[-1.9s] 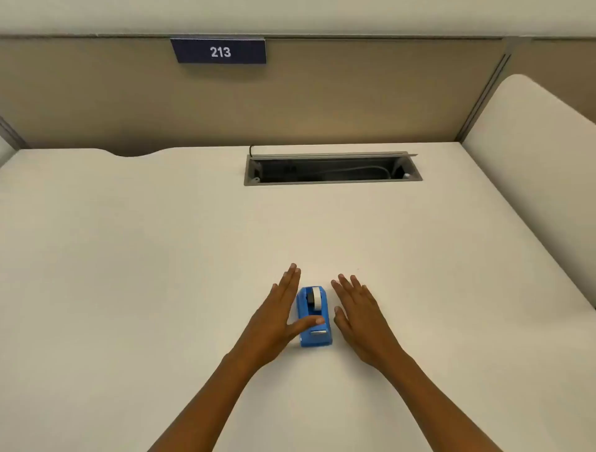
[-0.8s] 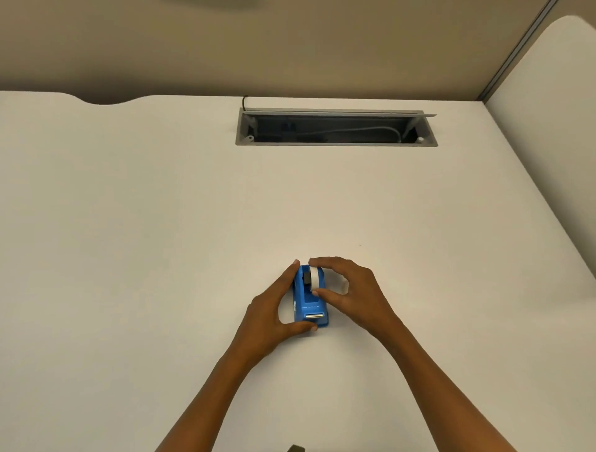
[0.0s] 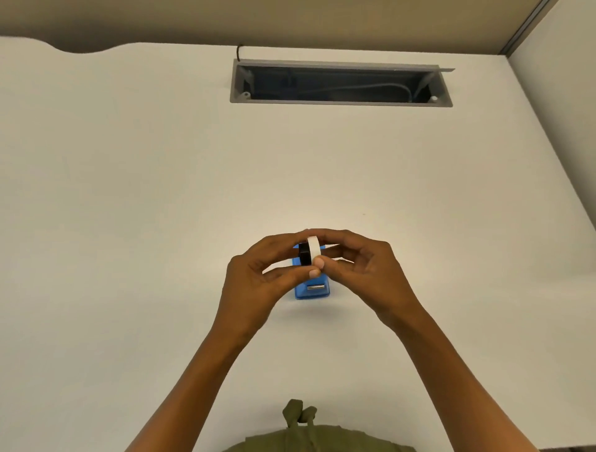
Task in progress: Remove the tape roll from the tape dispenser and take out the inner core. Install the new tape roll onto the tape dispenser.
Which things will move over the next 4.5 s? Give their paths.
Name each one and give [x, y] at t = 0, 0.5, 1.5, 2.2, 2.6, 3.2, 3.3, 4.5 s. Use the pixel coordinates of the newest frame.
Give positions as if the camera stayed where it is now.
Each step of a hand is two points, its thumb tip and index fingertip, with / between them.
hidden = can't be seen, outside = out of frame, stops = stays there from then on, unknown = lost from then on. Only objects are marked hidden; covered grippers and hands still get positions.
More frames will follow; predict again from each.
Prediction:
white tape roll: [314, 250] [318, 233] [318, 225] [304, 188] [300, 189] stops
black inner core: [304, 253] [308, 237] [307, 230] [304, 237] [301, 236] [303, 233] [304, 233] [319, 241]
clear tape roll: [350, 260] [350, 260] [350, 260] [350, 260] [350, 260] [350, 260] [355, 256] [313, 230]
left hand: [315, 270]/[311, 235] [311, 249]/[310, 225] [303, 233]/[305, 221] [304, 245]/[303, 226] [301, 244]/[300, 226] [299, 236]/[299, 221] [298, 235]/[299, 222] [317, 254]/[317, 231]
right hand: [315, 258]/[311, 233] [319, 232]/[312, 221] [315, 243]/[316, 210] [296, 202]/[306, 177] [298, 204]/[302, 176] [335, 263]/[353, 241] [338, 265]/[356, 243] [329, 267]/[327, 218]

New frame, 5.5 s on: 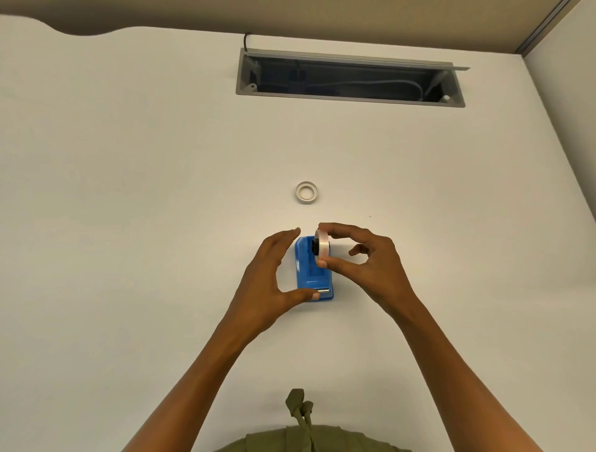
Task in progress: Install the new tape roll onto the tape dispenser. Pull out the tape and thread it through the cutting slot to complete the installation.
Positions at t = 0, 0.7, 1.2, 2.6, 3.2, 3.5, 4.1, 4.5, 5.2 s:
left hand: [321, 289]/[299, 228] [318, 295]/[299, 235] [317, 294]/[298, 236] [321, 260]/[310, 224] [323, 263]/[308, 222] [322, 263]/[307, 220] [320, 267]/[313, 238] [320, 263]/[312, 233] [319, 265]/[313, 232]
right hand: [319, 257]/[323, 223] [314, 259]/[318, 228] [313, 256]/[316, 229] [332, 255]/[316, 246] [317, 257]/[315, 233] [319, 252]/[317, 236] [313, 232]/[313, 232] [319, 258]/[319, 238] [317, 238]/[317, 236]

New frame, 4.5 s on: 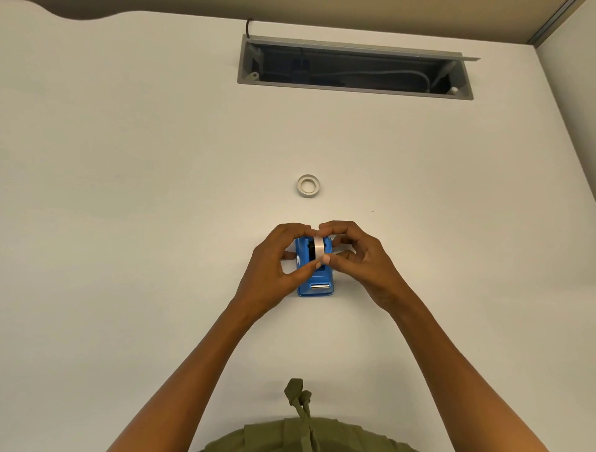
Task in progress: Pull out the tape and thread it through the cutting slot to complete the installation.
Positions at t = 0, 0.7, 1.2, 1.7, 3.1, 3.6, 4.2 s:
right hand: [320, 254]/[320, 233] [318, 233]/[318, 231] [324, 234]/[320, 231] [316, 259]/[319, 231] stops

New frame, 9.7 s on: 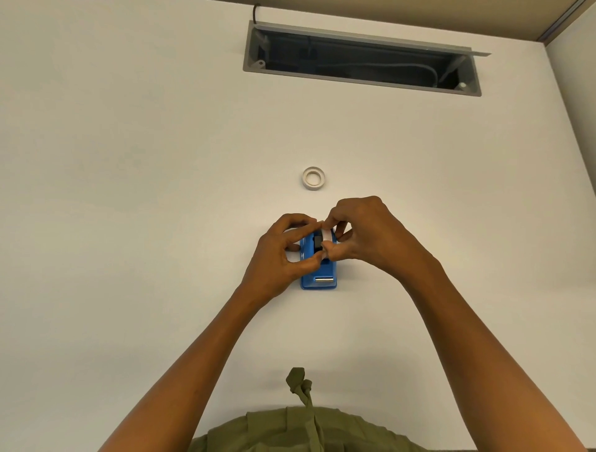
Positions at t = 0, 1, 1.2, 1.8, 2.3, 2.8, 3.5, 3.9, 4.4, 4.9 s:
right hand: [326, 248]/[324, 233] [333, 245]/[326, 228] [333, 244]/[326, 229] [331, 244]/[326, 228] [334, 241]/[325, 229] [330, 249]/[327, 231] [325, 247]/[324, 231] [329, 242]/[326, 230] [322, 252]/[326, 233] [326, 235]/[328, 231]

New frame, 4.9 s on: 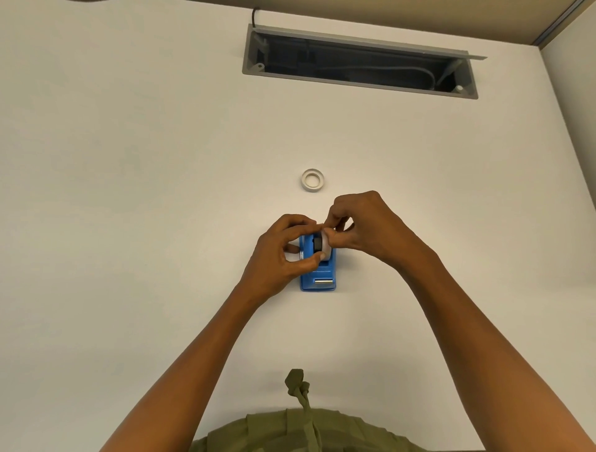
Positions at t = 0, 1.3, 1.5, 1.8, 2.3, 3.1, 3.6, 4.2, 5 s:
right hand: [326, 237]/[328, 233] [328, 248]/[329, 235] [330, 245]/[328, 235] [330, 250]/[329, 237] [334, 239]/[327, 232] [329, 238]/[328, 232] [333, 245]/[329, 234] [324, 252]/[330, 237] [327, 248]/[325, 236]

